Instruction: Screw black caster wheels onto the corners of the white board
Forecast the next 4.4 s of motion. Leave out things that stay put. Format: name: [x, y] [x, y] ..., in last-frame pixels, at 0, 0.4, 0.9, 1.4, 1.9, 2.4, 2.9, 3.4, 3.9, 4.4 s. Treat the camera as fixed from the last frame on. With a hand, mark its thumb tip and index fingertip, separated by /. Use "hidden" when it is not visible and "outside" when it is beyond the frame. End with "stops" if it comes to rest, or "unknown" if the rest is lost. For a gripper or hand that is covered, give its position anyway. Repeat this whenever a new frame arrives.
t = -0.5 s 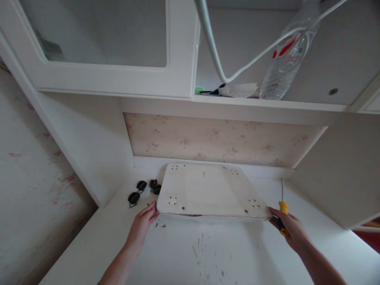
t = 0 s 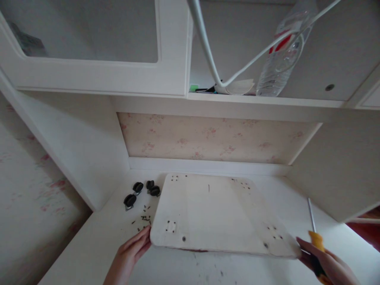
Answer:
yellow and black screwdriver: [316, 241] [322, 245] [298, 232] [291, 229] [291, 231] [284, 231] [241, 232] [238, 233] [236, 226] [231, 221]
white board: [215, 212] [215, 221] stops
black caster wheel: [130, 201] [130, 201] [130, 201] [131, 201] [130, 201] [141, 200] [166, 218] [166, 218] [171, 196] [174, 181]
left hand: [146, 235]/[149, 227] [136, 232]/[139, 230] [134, 204]/[122, 196] [136, 202]/[124, 196] [135, 201]/[125, 195] [146, 203]/[134, 193] [170, 224]/[158, 207] [164, 230]/[162, 231] [169, 202]/[168, 205] [171, 186]/[172, 187]
right hand: [296, 237]/[299, 241] [304, 241]/[307, 246] [280, 231]/[277, 230] [275, 228]/[269, 230] [275, 230]/[269, 232] [267, 229]/[263, 233] [233, 233]/[235, 252] [230, 235]/[233, 252] [228, 229]/[232, 246] [222, 223]/[226, 239]

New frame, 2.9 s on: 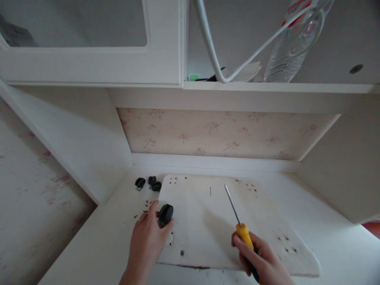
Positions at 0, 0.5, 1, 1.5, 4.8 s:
yellow and black screwdriver: [243, 232] [240, 233] [238, 225] [232, 219] hidden
black caster wheel: [166, 215] [166, 214] [171, 192] [175, 177] [173, 172]
left hand: [169, 220]/[158, 203] [164, 226]/[162, 227] [169, 198]/[168, 201] [172, 182]/[173, 183] [164, 204]/[163, 205]
right hand: [233, 233]/[236, 251] [231, 235]/[234, 252] [229, 228]/[233, 245] [222, 222]/[226, 238] unknown

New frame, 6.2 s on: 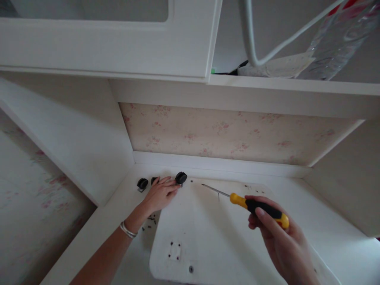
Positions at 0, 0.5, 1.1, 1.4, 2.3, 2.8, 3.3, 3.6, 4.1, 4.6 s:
yellow and black screwdriver: [236, 199] [210, 185] [200, 179] [199, 178] [183, 168] [179, 171] stops
small dark screw: [202, 184] [187, 185] [180, 183] [179, 184] hidden hidden hidden hidden hidden hidden
left hand: [175, 190]/[182, 188] [175, 191]/[181, 188] [174, 190]/[180, 187] [174, 191]/[181, 188] [175, 191]/[181, 188] [174, 191]/[181, 188] [174, 191]/[182, 188] [174, 191]/[181, 188] [175, 192]/[181, 189] [170, 185]/[169, 180]
right hand: [257, 210]/[254, 199] [219, 180]/[219, 179] [207, 173]/[208, 172] [204, 171]/[205, 170] [180, 158]/[181, 154] [174, 160]/[176, 156] [174, 161]/[178, 154] [172, 163]/[175, 156] [172, 164]/[175, 160] [176, 165]/[176, 157]

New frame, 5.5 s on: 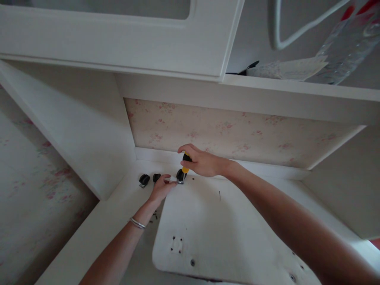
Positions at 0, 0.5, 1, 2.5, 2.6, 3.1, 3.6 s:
yellow and black screwdriver: [185, 169] [186, 168] [184, 168] [184, 169] [184, 170] [188, 171] [196, 191]
right hand: [181, 161]/[180, 155] [180, 162]/[181, 154] [181, 162]/[180, 159] [180, 162]/[179, 152] [180, 163]/[179, 154] [187, 162]/[187, 155] [204, 182]/[205, 176]

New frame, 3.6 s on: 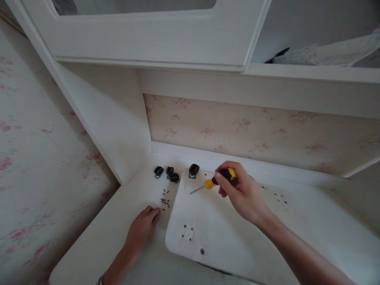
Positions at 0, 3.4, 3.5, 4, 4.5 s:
yellow and black screwdriver: [210, 184] [230, 212] [227, 193] [203, 164] [198, 163]
left hand: [158, 215]/[162, 213] [176, 216]/[175, 206] [177, 217]/[176, 210] [179, 229]/[179, 223] [180, 229]/[179, 223]
right hand: [218, 175]/[220, 170] [265, 240]/[270, 232] [256, 205]/[260, 197] [207, 152]/[208, 150] [199, 151]/[200, 150]

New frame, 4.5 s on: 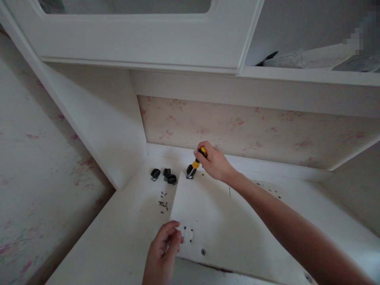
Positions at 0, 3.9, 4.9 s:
yellow and black screwdriver: [196, 164] [194, 160] [188, 160]
right hand: [196, 152]/[197, 151] [193, 152]/[193, 150] [179, 149]/[183, 147]

